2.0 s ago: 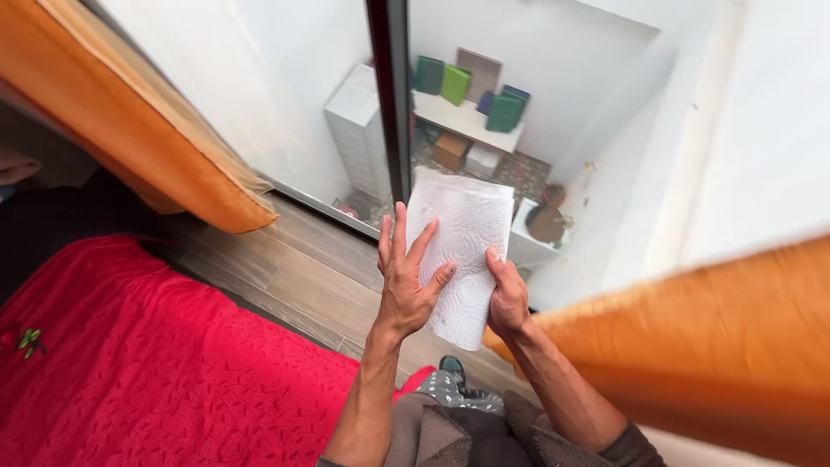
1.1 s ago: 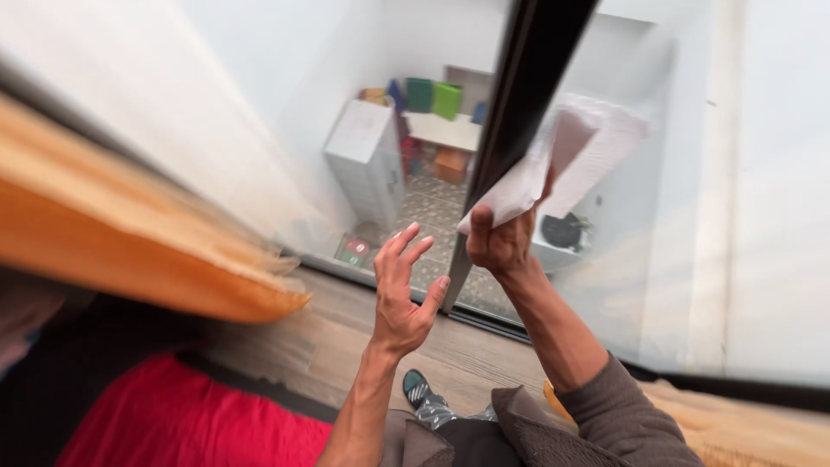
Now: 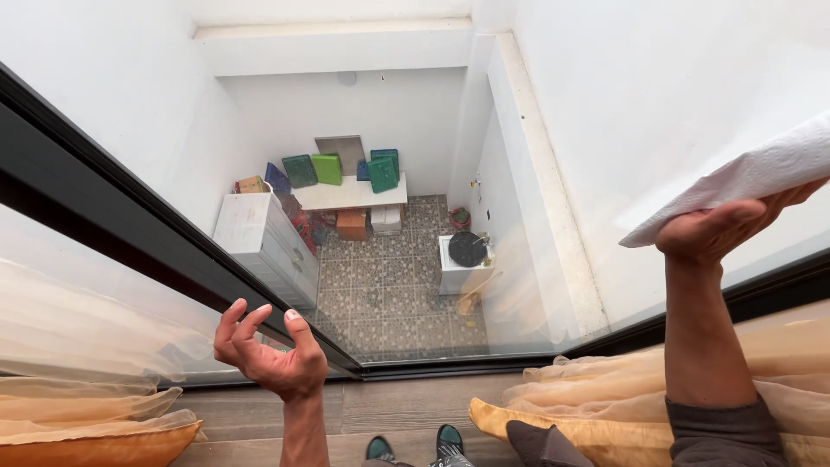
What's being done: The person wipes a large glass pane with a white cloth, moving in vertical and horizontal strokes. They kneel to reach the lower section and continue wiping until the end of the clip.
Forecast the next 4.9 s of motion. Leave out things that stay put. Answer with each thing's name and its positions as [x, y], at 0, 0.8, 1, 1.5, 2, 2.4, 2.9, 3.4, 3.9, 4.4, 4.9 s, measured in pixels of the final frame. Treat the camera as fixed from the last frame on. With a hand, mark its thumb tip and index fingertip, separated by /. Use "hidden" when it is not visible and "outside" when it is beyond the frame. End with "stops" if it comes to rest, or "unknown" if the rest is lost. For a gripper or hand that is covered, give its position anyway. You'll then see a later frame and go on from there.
white paper towel: [746, 179] [288, 158] [469, 90] outside [633, 80] outside [829, 154] [456, 177] [391, 225] [639, 224] [398, 228]
left hand: [289, 317]/[270, 311] [278, 295]/[249, 283] [306, 289]/[276, 274] [389, 273]/[369, 259] [428, 267]/[407, 252] [436, 274]/[412, 257] [429, 280]/[410, 264] [330, 296]/[298, 284] [277, 294]/[230, 284] [260, 294]/[219, 291] [263, 302]/[253, 299]
right hand: [714, 208]/[770, 195] [235, 235]/[208, 166] [383, 176]/[388, 105] outside [547, 154]/[563, 88] outside [702, 197]/[759, 171] [390, 204]/[409, 160] [377, 240]/[344, 223] [585, 229]/[629, 221] [339, 251]/[355, 239]

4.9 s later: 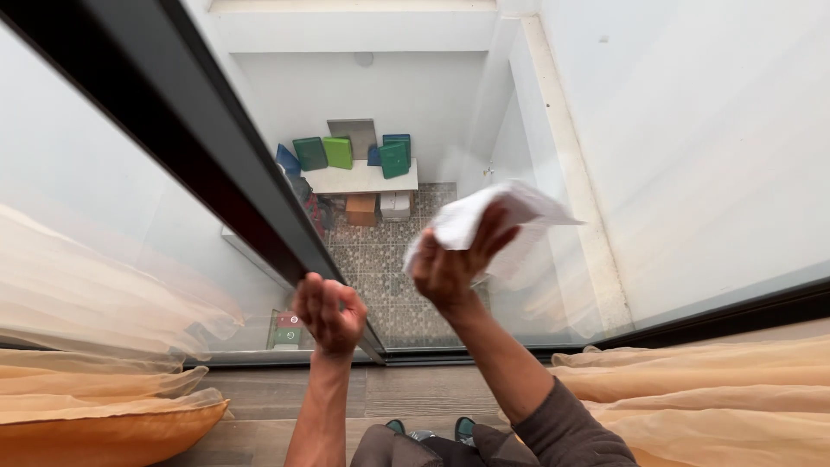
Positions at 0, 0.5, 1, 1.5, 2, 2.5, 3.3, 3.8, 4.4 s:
white paper towel: [490, 218] [464, 250] [462, 247] [533, 250] [526, 226] [767, 230] outside [724, 237] [541, 235]
left hand: [331, 288]/[328, 285] [340, 291]/[338, 297] [350, 303]/[318, 299] [355, 306]/[322, 297] [361, 293]/[301, 300] [436, 296]/[399, 293] [552, 301]/[543, 283] [554, 304]/[539, 289] [397, 315]/[394, 309]
right hand: [427, 239]/[442, 228] [438, 254]/[424, 242] [416, 251]/[423, 230] [485, 256]/[528, 240] [459, 257]/[492, 239] [686, 242]/[752, 220] outside [646, 238]/[734, 234] [473, 249]/[509, 217]

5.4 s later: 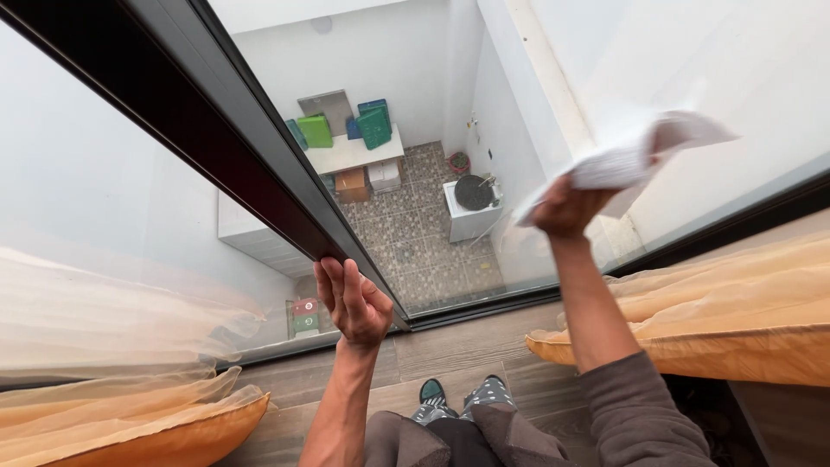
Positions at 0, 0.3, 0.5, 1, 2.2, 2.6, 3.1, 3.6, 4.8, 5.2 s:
white paper towel: [620, 163] [591, 174] [431, 206] [535, 196] outside outside [641, 176] [416, 205] outside [361, 98]
left hand: [356, 275]/[352, 262] [359, 273]/[348, 261] [357, 273]/[345, 262] [386, 270]/[353, 268] [517, 256]/[507, 241] [490, 262]/[483, 242] [401, 286]/[387, 271] [365, 273]/[357, 271] [343, 244]/[320, 238] [349, 248]/[317, 244]
right hand: [542, 192]/[558, 166] [532, 188]/[567, 177] [390, 229]/[424, 206] [500, 211]/[504, 184] outside [788, 154]/outside [581, 189]/[592, 180] [387, 232]/[376, 203] outside [368, 144]/[332, 111]

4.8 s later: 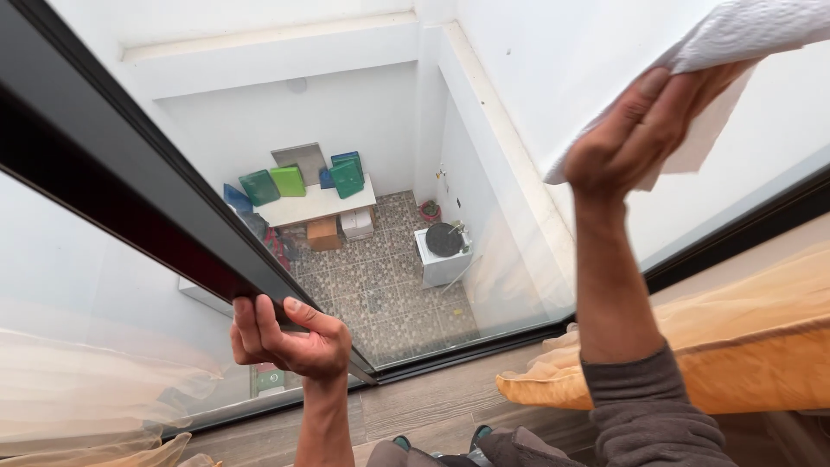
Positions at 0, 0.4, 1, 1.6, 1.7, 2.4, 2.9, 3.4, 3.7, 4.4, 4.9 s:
white paper towel: [700, 71] [296, 175] [683, 140] outside outside [748, 167] [604, 186] [482, 218] [490, 215] [392, 266] [556, 215]
left hand: [285, 304]/[260, 300] [294, 306]/[259, 305] [343, 290]/[255, 316] [463, 289]/[428, 288] [469, 291]/[438, 285] [443, 302]/[422, 289] [340, 328]/[326, 334] [310, 316]/[299, 318] [313, 318]/[308, 324] [311, 318]/[303, 315] [332, 340]/[292, 320]
right hand: [653, 79]/[719, 43] [303, 214]/[267, 187] [614, 169]/[608, 172] outside outside [705, 187]/[741, 177] [538, 214]/[578, 193] [425, 240]/[453, 221] [429, 234]/[473, 204] [383, 278]/[362, 269] [511, 233]/[544, 217]

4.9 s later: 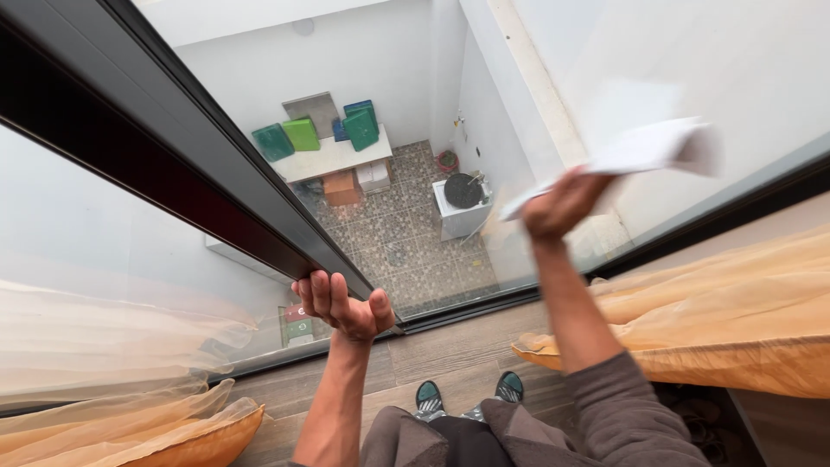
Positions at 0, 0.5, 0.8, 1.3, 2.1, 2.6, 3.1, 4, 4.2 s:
white paper towel: [625, 156] [447, 223] [584, 191] [771, 150] [482, 223] [506, 213] [393, 256] [399, 260] [508, 231]
left hand: [378, 294]/[337, 274] [380, 304]/[339, 280] [388, 291]/[350, 294] [417, 292]/[387, 286] [406, 281]/[376, 274] [379, 299]/[379, 291] [389, 323]/[378, 305] [401, 313]/[370, 307] [398, 312]/[371, 305]
right hand: [569, 178]/[611, 159] [440, 240]/[413, 224] [543, 200]/[552, 191] [744, 155]/[779, 143] [462, 242]/[445, 223] [477, 232]/[490, 205] [369, 283]/[360, 264] [390, 273]/[371, 260] [473, 249]/[502, 223]

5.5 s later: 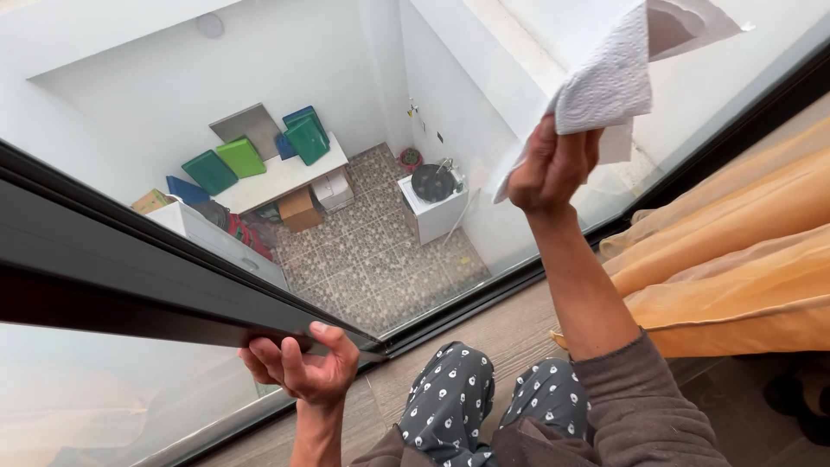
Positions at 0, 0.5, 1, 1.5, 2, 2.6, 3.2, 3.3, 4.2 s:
white paper towel: [607, 88] [284, 271] [644, 98] [524, 151] [506, 189] [539, 173] [537, 185] [609, 142] [338, 297]
left hand: [308, 331]/[288, 343] [307, 333]/[290, 357] [306, 335]/[290, 353] [307, 335]/[293, 340] [306, 339]/[288, 346] [306, 340]/[290, 347] [300, 356]/[288, 354] [299, 356]/[289, 355] [318, 361]/[298, 355]
right hand: [545, 130]/[558, 90] [307, 334]/[263, 283] [558, 167]/[605, 111] [472, 194]/[495, 159] [460, 241]/[473, 191] [486, 207]/[486, 195] [490, 213]/[510, 184] [556, 182]/[572, 158] [340, 283]/[302, 288]

